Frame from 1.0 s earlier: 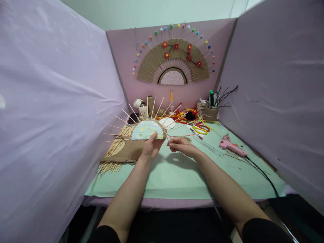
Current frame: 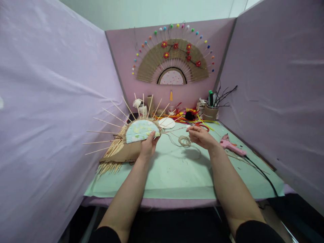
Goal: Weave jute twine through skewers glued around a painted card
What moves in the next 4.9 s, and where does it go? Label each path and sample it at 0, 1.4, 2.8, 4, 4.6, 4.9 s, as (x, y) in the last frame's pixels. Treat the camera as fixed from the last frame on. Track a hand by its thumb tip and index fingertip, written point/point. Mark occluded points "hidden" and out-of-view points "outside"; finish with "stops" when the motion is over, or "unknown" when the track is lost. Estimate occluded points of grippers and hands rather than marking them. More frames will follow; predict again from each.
semicircular painted card with skewers: (142, 131) (146, 131) (154, 133) (163, 137) stops
length of jute twine: (184, 140) (174, 142) (182, 147) (188, 144) stops
left hand: (155, 131)/(149, 124) (157, 131)/(155, 126) (164, 137)/(165, 133) (168, 145)/(170, 140) (170, 148)/(177, 142) (169, 147)/(176, 141)
right hand: (188, 131)/(187, 131) (170, 143)/(171, 137) (175, 133)/(175, 135) (185, 128)/(187, 127) (189, 125)/(190, 125) (190, 124)/(191, 125)

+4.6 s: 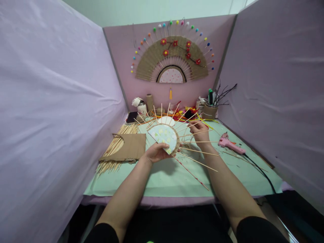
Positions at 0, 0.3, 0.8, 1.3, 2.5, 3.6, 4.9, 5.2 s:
semicircular painted card with skewers: (164, 137) (163, 136) (152, 130) (156, 132) (167, 141) (158, 136) (169, 147) (169, 146)
length of jute twine: (186, 141) (186, 141) (190, 145) (189, 148) (187, 145) (190, 147) (187, 145) (187, 145)
left hand: (169, 147)/(176, 140) (168, 145)/(176, 139) (159, 137)/(165, 132) (161, 140)/(168, 134) (166, 147)/(176, 138) (159, 139)/(167, 130) (166, 148)/(176, 139) (166, 149)/(176, 138)
right hand: (188, 123)/(190, 124) (189, 123)/(190, 124) (193, 123)/(195, 123) (193, 124)/(196, 123) (187, 124)/(187, 125) (198, 121)/(200, 120) (185, 126)/(186, 125) (188, 124)/(189, 124)

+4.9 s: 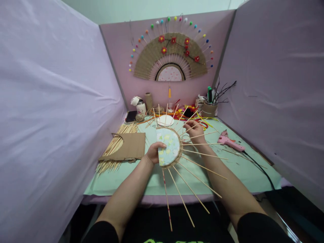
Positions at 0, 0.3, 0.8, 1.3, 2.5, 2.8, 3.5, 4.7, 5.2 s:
semicircular painted card with skewers: (168, 146) (168, 145) (158, 138) (163, 143) (168, 148) (167, 147) (166, 147) (170, 156) (171, 155)
length of jute twine: (186, 143) (187, 143) (191, 146) (192, 145) (186, 142) (187, 143) (191, 145) (185, 139) (193, 140)
left hand: (165, 147)/(175, 138) (165, 147)/(175, 137) (156, 138)/(162, 128) (160, 143)/(169, 134) (164, 147)/(176, 140) (163, 145)/(175, 139) (163, 145)/(176, 140) (166, 153)/(179, 151) (167, 152)/(181, 149)
right hand: (184, 124)/(185, 124) (187, 122)/(188, 122) (201, 118)/(197, 117) (198, 119)/(200, 117) (184, 124)/(187, 121) (192, 121)/(193, 119) (196, 119)/(200, 117) (185, 123)/(187, 121) (205, 115)/(205, 114)

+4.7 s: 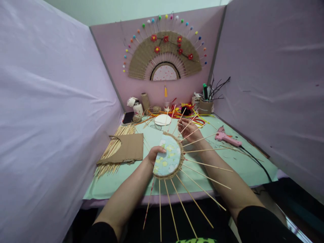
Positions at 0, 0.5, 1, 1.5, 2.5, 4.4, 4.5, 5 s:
length of jute twine: (182, 137) (190, 138) (191, 139) (162, 131) (171, 128) (147, 140) (149, 138) (161, 132)
left hand: (164, 152)/(177, 150) (165, 151)/(179, 147) (167, 152)/(180, 149) (167, 153)/(179, 148) (170, 143)/(179, 145) (164, 142)/(172, 140) (165, 143)/(174, 140) (168, 144)/(172, 133)
right hand: (181, 122)/(183, 119) (200, 113)/(200, 111) (203, 113)/(205, 109) (166, 134)/(165, 130) (179, 124)/(180, 120) (145, 140)/(148, 137) (147, 138)/(149, 136) (158, 128)/(160, 127)

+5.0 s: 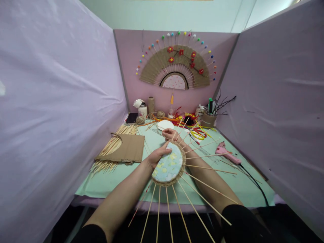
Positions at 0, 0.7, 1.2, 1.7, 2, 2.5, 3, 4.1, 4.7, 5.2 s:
semicircular painted card with skewers: (169, 163) (171, 166) (166, 155) (166, 151) (165, 150) (165, 154) (166, 156) (159, 146) (160, 148) (163, 153)
length of jute twine: (164, 137) (188, 146) (186, 152) (185, 155) (185, 155) (186, 155) (186, 153) (184, 157) (182, 158) (181, 154)
left hand: (172, 150)/(175, 140) (176, 155)/(180, 146) (169, 143)/(167, 134) (166, 139)/(159, 131) (166, 139)/(158, 129) (166, 143)/(165, 131) (168, 146)/(169, 137) (156, 136)/(154, 127) (159, 137)/(156, 130) (162, 138)/(163, 136)
right hand: (162, 133)/(164, 132) (191, 122)/(192, 119) (182, 130)/(182, 131) (181, 138)/(182, 138) (182, 136)/(182, 136) (185, 134)/(187, 134) (194, 121)/(192, 118) (177, 141)/(174, 139) (169, 136)/(165, 131) (170, 140)/(167, 137)

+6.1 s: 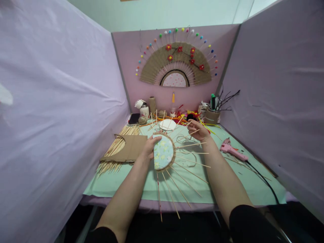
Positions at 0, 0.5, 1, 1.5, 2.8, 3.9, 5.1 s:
semicircular painted card with skewers: (164, 151) (164, 153) (159, 145) (160, 146) (157, 143) (159, 145) (154, 139)
length of jute twine: (186, 148) (187, 148) (186, 151) (181, 150) (179, 147) (187, 145) (179, 148)
left hand: (162, 137)/(162, 132) (164, 139)/(165, 135) (154, 132)/(155, 130) (155, 133)/(155, 129) (155, 138)/(159, 132) (157, 140)/(162, 133) (151, 134)/(154, 128)
right hand: (190, 121)/(189, 121) (192, 116)/(191, 117) (178, 132)/(178, 132) (170, 139)/(165, 133) (166, 133)/(166, 133) (199, 115)/(193, 119) (168, 138)/(164, 132)

